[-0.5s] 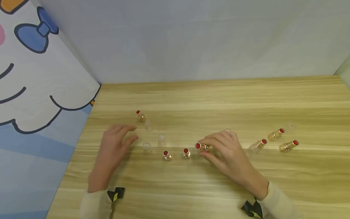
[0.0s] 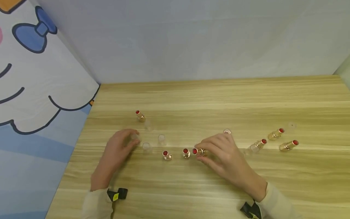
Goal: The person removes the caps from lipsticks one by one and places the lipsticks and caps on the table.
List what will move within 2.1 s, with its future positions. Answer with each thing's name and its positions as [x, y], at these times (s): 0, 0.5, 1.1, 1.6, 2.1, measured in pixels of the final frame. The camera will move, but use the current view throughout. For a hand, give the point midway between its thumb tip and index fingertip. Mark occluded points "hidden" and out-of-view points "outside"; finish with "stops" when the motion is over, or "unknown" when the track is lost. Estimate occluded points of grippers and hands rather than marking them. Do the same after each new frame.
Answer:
red lipstick in gold tube: [199, 151] [205, 161] [210, 162] [202, 166] [202, 169]
right hand: [193, 151] [198, 159] [202, 160] [194, 165] [194, 169]

